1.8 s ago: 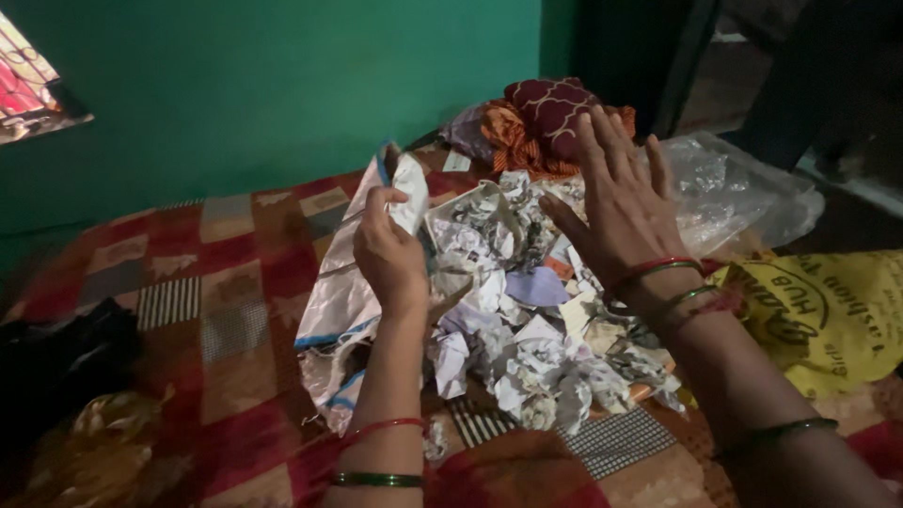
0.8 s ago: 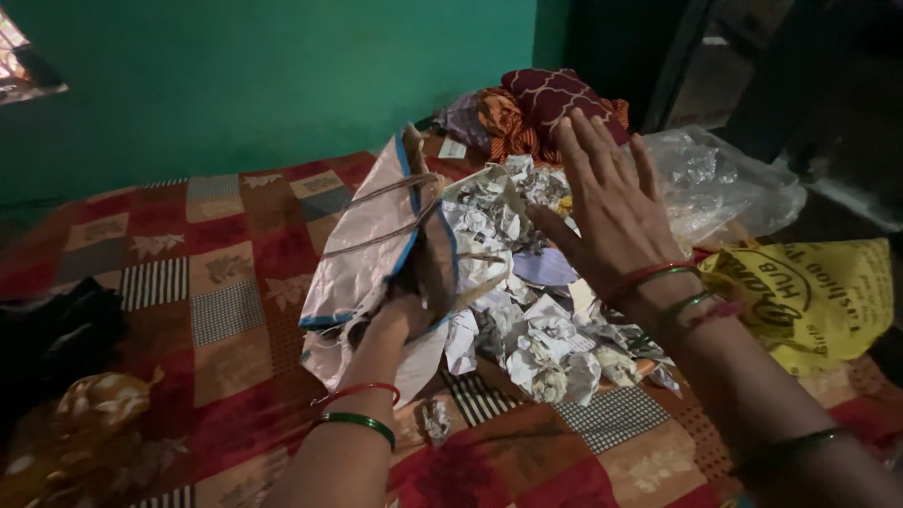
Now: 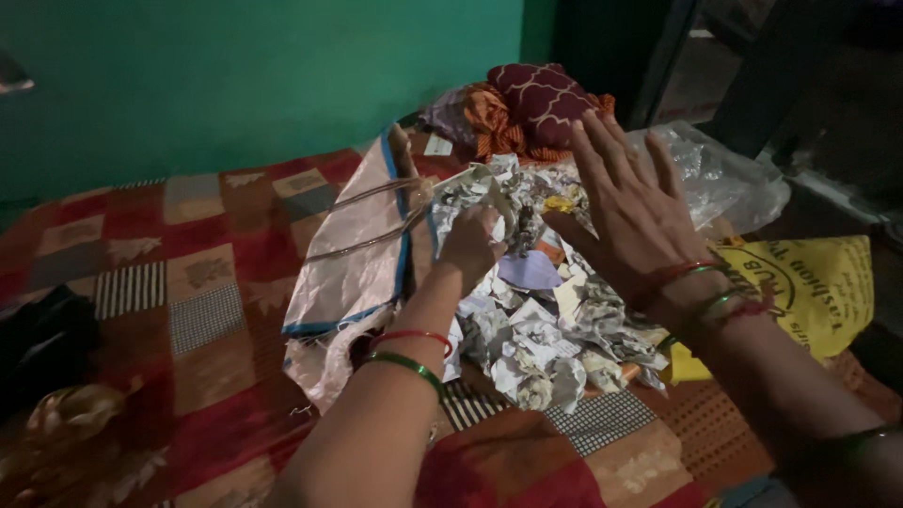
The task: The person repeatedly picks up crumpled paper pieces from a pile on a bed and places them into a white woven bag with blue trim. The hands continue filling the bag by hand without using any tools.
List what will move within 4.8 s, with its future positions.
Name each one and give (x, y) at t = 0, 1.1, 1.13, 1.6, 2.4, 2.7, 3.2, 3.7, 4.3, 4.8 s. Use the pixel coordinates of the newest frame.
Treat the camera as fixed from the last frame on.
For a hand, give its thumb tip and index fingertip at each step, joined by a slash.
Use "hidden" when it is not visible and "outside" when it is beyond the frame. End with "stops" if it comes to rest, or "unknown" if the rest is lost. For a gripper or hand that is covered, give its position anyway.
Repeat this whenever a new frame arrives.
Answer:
white woven bag with blue trim: (360, 268) (360, 268) (360, 268) (360, 268) (360, 268) (360, 268) (360, 268) (361, 273) (379, 263) (357, 261)
white, orange and green paper carton: (549, 247) (549, 247) (549, 247) (549, 247) (533, 192) (447, 155) (425, 190) (422, 220) hidden hidden
left hand: (503, 247)/(492, 213) (561, 274)/(541, 247) (562, 274)/(538, 247) (564, 273)/(523, 243) (522, 209)/(512, 219) (443, 177)/(411, 143) (433, 225)/(398, 180) (401, 220)/(402, 211) (444, 280)/(423, 266) (430, 287)/(416, 271)
right hand: (545, 215)/(579, 120) (665, 213)/(689, 130) (666, 212)/(689, 129) (682, 219)/(702, 138) (598, 217)/(627, 118) (546, 215)/(573, 113) (498, 214)/(522, 111) (487, 216)/(511, 108) (518, 220)/(544, 113) (535, 234)/(559, 130)

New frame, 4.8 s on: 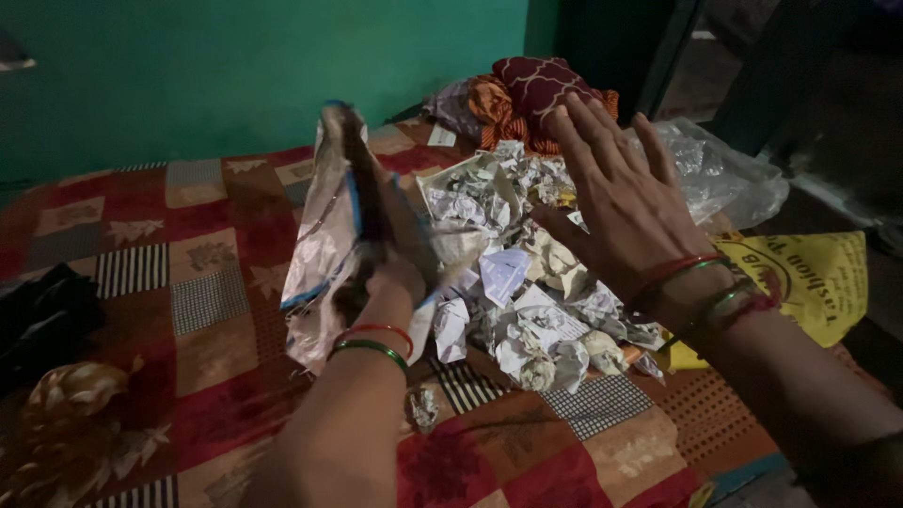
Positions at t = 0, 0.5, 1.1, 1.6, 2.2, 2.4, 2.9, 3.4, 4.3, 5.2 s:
yellow crumpled paper: (570, 199) (570, 199) (570, 199) (570, 199) (570, 199) (574, 201) (585, 206) (596, 211) hidden hidden
left hand: (426, 274)/(412, 259) (402, 290)/(392, 237) (485, 171)/(468, 112) (570, 160)/(553, 93) (581, 161)/(564, 100) (575, 164)/(560, 103) (574, 169)/(559, 106) (546, 176)/(524, 103) (474, 231)/(465, 137) (456, 227)/(454, 153)
right hand: (535, 213)/(562, 110) (527, 216)/(558, 117) (545, 209)/(570, 118) (556, 203)/(568, 139) (517, 256)/(527, 203) (525, 224)/(527, 176) (522, 251)/(518, 224) (528, 226)/(544, 215) (452, 246)/(457, 222) (410, 282)/(408, 246)

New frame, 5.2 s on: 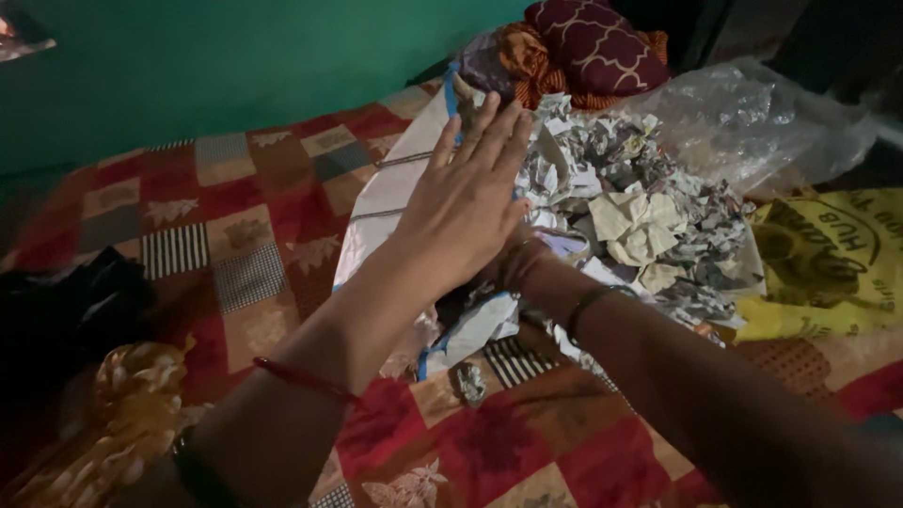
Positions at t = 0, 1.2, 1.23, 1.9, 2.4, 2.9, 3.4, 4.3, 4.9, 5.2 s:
white woven bag with blue trim: (402, 233) (415, 221) (415, 221) (415, 221) (415, 221) (415, 221) (415, 221) (403, 231) (394, 253) (399, 243)
cream crumpled paper: (636, 226) (636, 226) (636, 226) (621, 206) (613, 203) (606, 221) (679, 163) hidden hidden hidden
left hand: (523, 197)/(520, 115) (628, 166)/(607, 86) (630, 166)/(612, 86) (639, 165)/(632, 85) (632, 164)/(623, 87) (652, 148)/(644, 65) (678, 113)/(674, 32) (550, 155)/(538, 82) (495, 172)/(482, 97) (500, 159)/(484, 85)
right hand: (462, 253)/(457, 216) (602, 250)/(629, 199) (601, 253)/(626, 200) (582, 246)/(581, 219) (589, 250)/(584, 233) (601, 249)/(588, 230) (666, 181)/(658, 173) (457, 276)/(445, 250) (438, 263)/(431, 231) (410, 244)/(402, 210)

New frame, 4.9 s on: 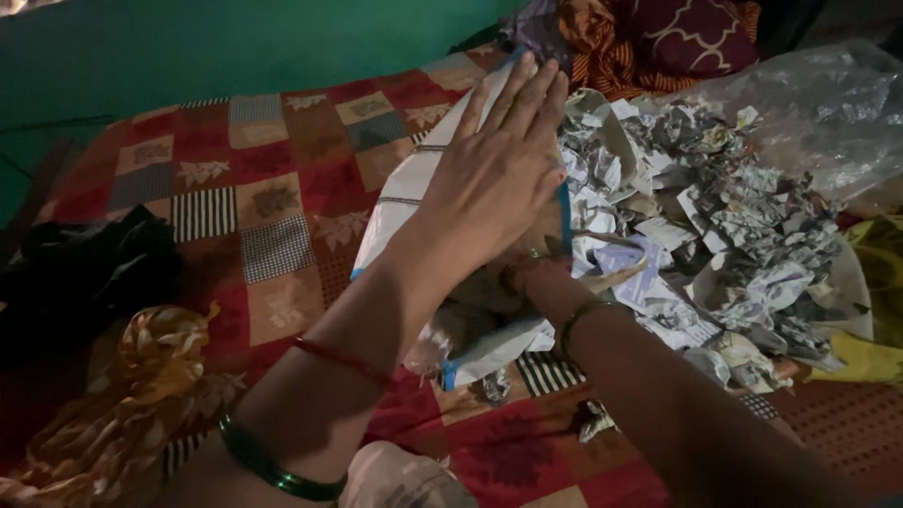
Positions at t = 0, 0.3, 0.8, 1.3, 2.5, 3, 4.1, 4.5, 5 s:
white woven bag with blue trim: (430, 240) (436, 231) (434, 220) (451, 219) stops
small off-white crumpled paper wad: hidden hidden hidden hidden hidden hidden (711, 196) (689, 240) (733, 214)
left hand: (558, 168)/(555, 79) (567, 153)/(559, 65) (599, 167)/(587, 81) (727, 196)/(710, 102) (775, 187)/(756, 97) (752, 197)/(730, 113) (749, 208)/(724, 119) (723, 216)/(703, 120) (688, 205)/(669, 111)
right hand: (475, 256)/(471, 221) (448, 233)/(442, 195) (496, 209)/(492, 167) (610, 214)/(607, 169) (638, 261)/(622, 216) (694, 213)/(704, 157) (705, 196)/(717, 174) (698, 242)/(702, 220) (697, 223)/(719, 195)

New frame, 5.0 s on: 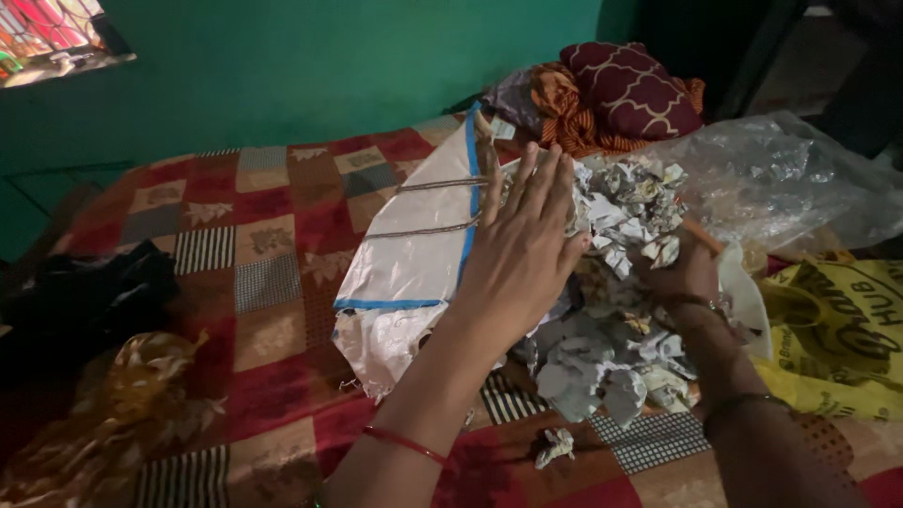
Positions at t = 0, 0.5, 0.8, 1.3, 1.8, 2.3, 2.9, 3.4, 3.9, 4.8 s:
white woven bag with blue trim: (416, 254) (416, 254) (416, 254) (404, 260) (400, 261) (400, 257) (396, 260) (414, 259) stops
small off-white crumpled paper wad: (660, 251) (698, 182) (611, 164) hidden hidden hidden hidden hidden hidden hidden
left hand: (583, 236)/(562, 161) (579, 198)/(560, 115) (557, 196)/(538, 111) (514, 204)/(499, 127) (482, 213)/(468, 143) (468, 206)/(453, 135) (481, 205)/(471, 136) (571, 208)/(549, 139) (622, 237)/(606, 162) (577, 204)/(545, 129)
right hand: (630, 258)/(649, 234) (670, 193)/(669, 179) (585, 177)/(582, 169) (477, 272)/(472, 262) (462, 283)/(457, 271) (398, 285)/(393, 272) (430, 261)/(427, 244) (540, 254)/(535, 232) (586, 314)/(575, 291) (608, 321)/(592, 290)

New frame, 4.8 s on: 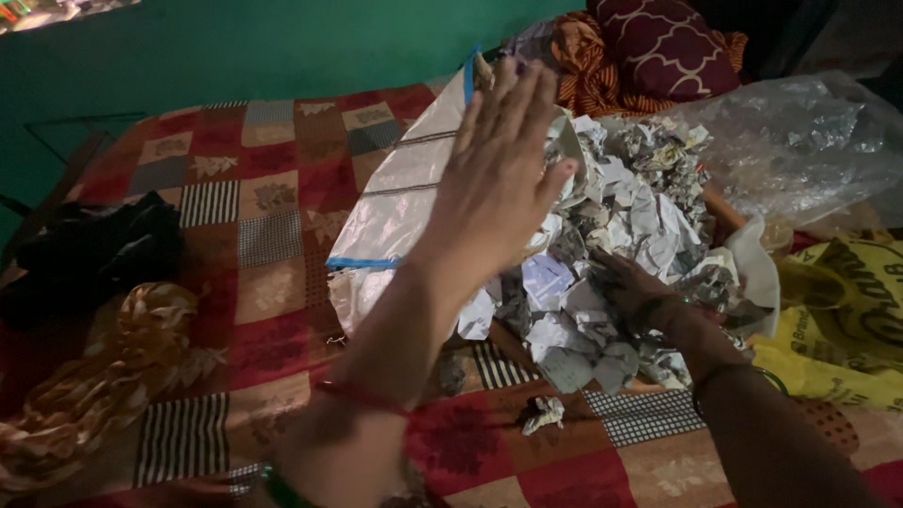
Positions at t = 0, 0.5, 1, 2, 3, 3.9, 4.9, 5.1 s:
white woven bag with blue trim: (406, 219) (406, 219) (406, 219) (429, 218) (437, 224) stops
yellow and maroon wrapper: hidden (635, 215) (562, 144) (431, 252) hidden hidden hidden hidden
grey crumpled paper scrap: hidden hidden hidden hidden hidden (600, 222) (504, 171) (479, 221)
left hand: (570, 160)/(540, 73) (439, 178)/(402, 99) (389, 197)/(347, 125) (354, 215)/(311, 146) (372, 217)/(333, 147) (412, 215)/(378, 141) (381, 217)/(342, 149) (369, 222)/(333, 154)
right hand: (610, 293)/(597, 260) (655, 224)/(640, 207) (605, 113)/(596, 112) (401, 221)/(427, 188) (585, 262)/(606, 239) (598, 239)/(613, 216) (504, 163)/(497, 161) (487, 249)/(487, 237)

